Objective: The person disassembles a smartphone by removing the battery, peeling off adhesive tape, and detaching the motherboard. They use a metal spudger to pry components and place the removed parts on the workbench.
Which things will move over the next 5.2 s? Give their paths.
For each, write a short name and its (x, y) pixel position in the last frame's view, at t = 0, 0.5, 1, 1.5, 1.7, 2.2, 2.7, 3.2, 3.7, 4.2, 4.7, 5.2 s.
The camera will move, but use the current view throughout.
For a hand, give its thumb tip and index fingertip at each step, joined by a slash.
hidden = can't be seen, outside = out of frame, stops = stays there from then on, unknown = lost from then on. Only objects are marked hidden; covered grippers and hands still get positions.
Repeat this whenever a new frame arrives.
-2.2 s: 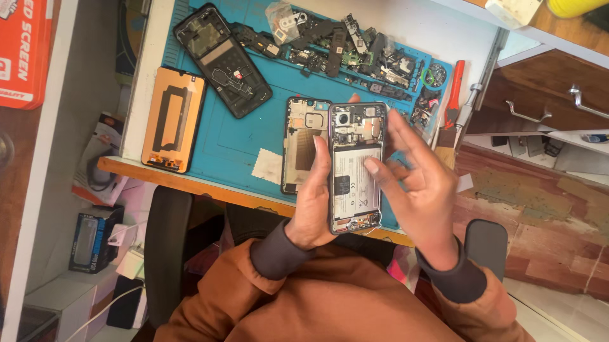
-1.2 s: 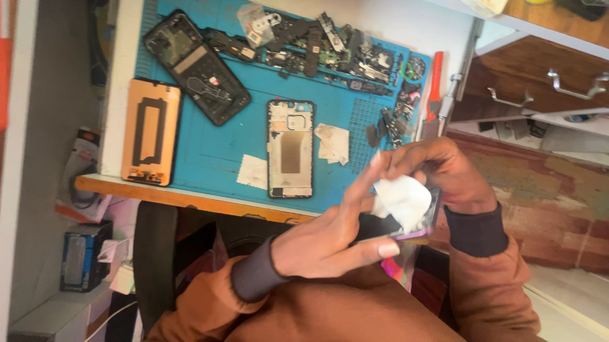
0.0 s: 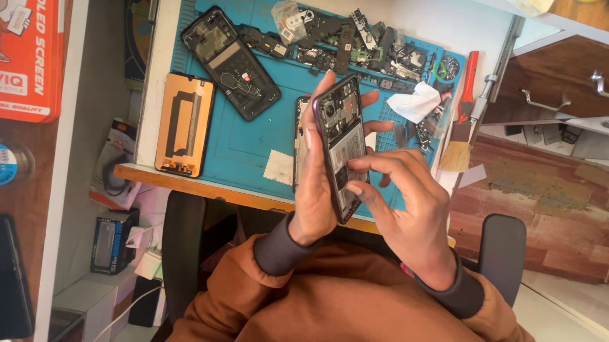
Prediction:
opened purple smartphone: (343, 147) (344, 149) (348, 141) (339, 148) (340, 149) (338, 145) (337, 152) (336, 151) (315, 151) (317, 149) (317, 154) (314, 160)
white phone battery: (349, 166) (349, 162) (354, 158) (348, 162) (350, 161) (349, 160) (350, 162) (349, 164) (333, 168) (337, 163) (338, 166) (333, 169)
left hand: (301, 131)/(327, 81) (310, 141)/(332, 91) (326, 168)/(337, 96) (309, 170)/(318, 104) (312, 176)/(321, 107) (318, 182)/(320, 114) (318, 197)/(318, 127) (315, 190)/(313, 123) (315, 161)/(268, 99) (315, 175)/(267, 112) (316, 183)/(268, 123) (321, 190)/(269, 140)
right hand: (351, 182)/(362, 164) (357, 181)/(357, 166) (365, 179)/(361, 169) (350, 193)/(353, 172) (349, 191)/(354, 174) (351, 193)/(355, 175) (350, 196)/(354, 183) (345, 200)/(354, 191) (354, 195)/(362, 178) (349, 198)/(354, 184) (357, 197)/(352, 186) (346, 192)/(352, 184)

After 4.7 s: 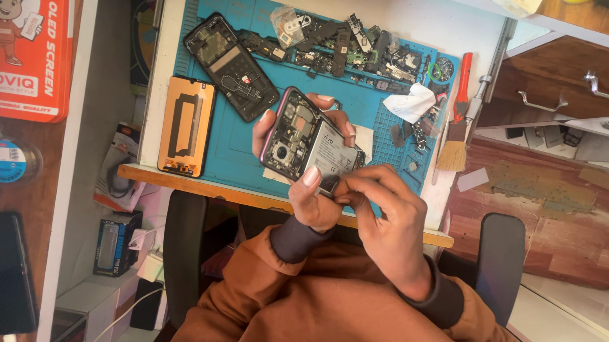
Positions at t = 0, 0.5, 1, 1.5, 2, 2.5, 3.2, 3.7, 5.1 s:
opened purple smartphone: (311, 145) (308, 151) (292, 141) (304, 148) (304, 149) (309, 150) (293, 153) (302, 152) (344, 180)
white phone battery: (331, 157) (327, 160) (312, 153) (323, 157) (323, 158) (330, 159) (316, 155) (325, 153) (354, 190)
left hand: (310, 174)/(264, 117) (315, 180)/(265, 133) (276, 157)/(237, 112) (298, 172)/(256, 125) (305, 176)/(259, 130) (310, 160)/(262, 123) (291, 184)/(236, 143) (293, 177)/(258, 123) (332, 170)/(350, 104)
right hand: (354, 192)/(348, 179) (342, 186)/(348, 177) (338, 184)/(343, 167) (334, 182)/(345, 169) (342, 184)/(349, 172) (348, 192)/(357, 184) (352, 194)/(368, 168) (353, 181)/(355, 174) (339, 219)/(353, 224)

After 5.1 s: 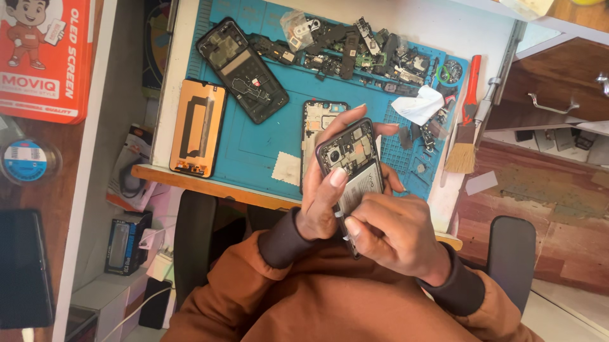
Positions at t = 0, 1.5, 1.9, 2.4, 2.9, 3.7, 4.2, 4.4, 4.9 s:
opened purple smartphone: (352, 181) (342, 219) (341, 193) (333, 197) (333, 240) stops
white phone battery: (362, 190) (352, 219) (346, 209) (338, 197) (340, 239) (341, 242) stops
left hand: (342, 170)/(358, 107) (350, 245)/(359, 170) (366, 226)/(352, 146) (366, 212)/(352, 123) (346, 258)/(362, 178) (335, 255)/(350, 192) (334, 260)/(352, 196) (335, 258)/(352, 192) (338, 256)/(354, 188)
right hand: (347, 219)/(361, 225) (358, 253)/(369, 261) (351, 271)/(370, 225) (330, 246)/(332, 239) (337, 291)/(358, 290) (332, 288)/(365, 294) (336, 292)/(372, 299) (335, 290)/(374, 298) (337, 287)/(380, 298)

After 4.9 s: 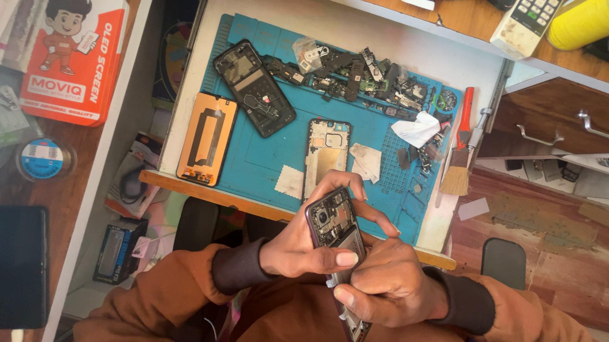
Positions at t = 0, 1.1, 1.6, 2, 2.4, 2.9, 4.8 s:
opened purple smartphone: (340, 247) (338, 233) (359, 245) (355, 247) (336, 231) (342, 255) (304, 199)
white phone battery: (348, 247) (343, 234) (363, 255) (358, 259) (342, 238) (351, 265) (370, 200)
left hand: (348, 256)/(362, 195) (362, 315)/(365, 189) (355, 336)/(381, 206) (349, 329)/(381, 211) (331, 276)/(363, 181) (360, 299)/(369, 213) (277, 166)/(331, 160)
right hand: (343, 291)/(384, 303) (338, 272)/(352, 275) (355, 289)/(370, 296) (351, 297)/(361, 301) (337, 284)/(350, 283) (355, 298)/(356, 305) (557, 147)/(556, 165)

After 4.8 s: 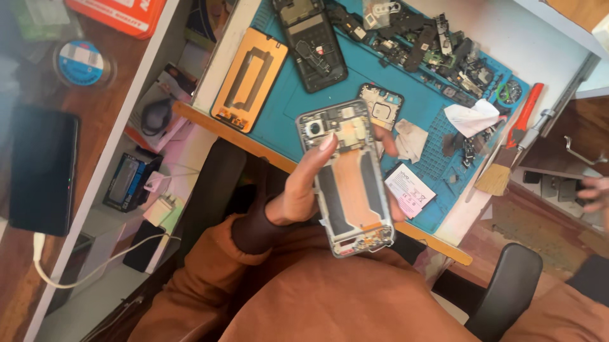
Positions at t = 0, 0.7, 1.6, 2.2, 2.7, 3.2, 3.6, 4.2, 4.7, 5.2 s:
opened purple smartphone: (346, 179) (353, 177) (344, 159) (354, 173) (369, 172) (403, 150) (388, 154) (368, 204) (377, 163) (374, 183)
left hand: (327, 135)/(385, 142) (320, 117)/(390, 164) (311, 106)/(383, 144) (329, 124)/(393, 152) (330, 116)/(422, 119) (382, 136)/(410, 88) (386, 166)/(404, 111) (359, 245)/(390, 171) (386, 192)/(397, 119) (387, 226)/(380, 135)
right hand: (597, 180)/(588, 197) (588, 185)/(574, 188) outside outside/(592, 152) (608, 163)/outside (369, 203)/(397, 177) (378, 187)/(381, 183) (426, 166)/(414, 170) (368, 198)/(374, 194) (380, 190)/(385, 200)

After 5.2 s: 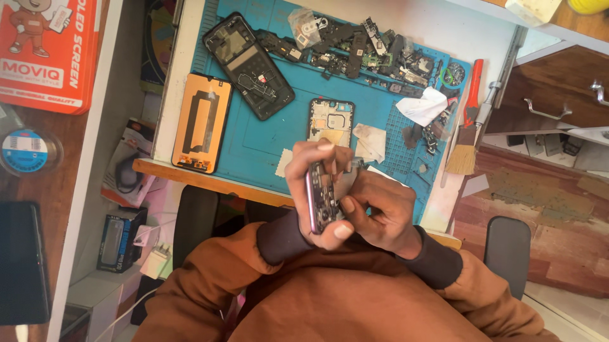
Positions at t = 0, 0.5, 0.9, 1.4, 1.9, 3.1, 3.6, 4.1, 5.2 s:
opened purple smartphone: (331, 192) (329, 196) (329, 177) (342, 186) (339, 186) (312, 149) (324, 155) (311, 156) (357, 149)
left hand: (348, 232)/(321, 148) (341, 243)/(318, 154) (358, 238)/(326, 123) (370, 205)/(335, 164) (362, 201)/(335, 164) (330, 142)/(317, 92) (360, 161)/(342, 109) (321, 142)/(322, 110) (378, 244)/(398, 150)
right hand: (341, 196)/(351, 203) (344, 193)/(351, 199) (339, 201)/(345, 191) (358, 191)/(374, 196) (383, 173)/(385, 192) (337, 192)/(344, 188) (361, 187)/(355, 185) (335, 211)/(345, 192) (364, 209)/(369, 207)

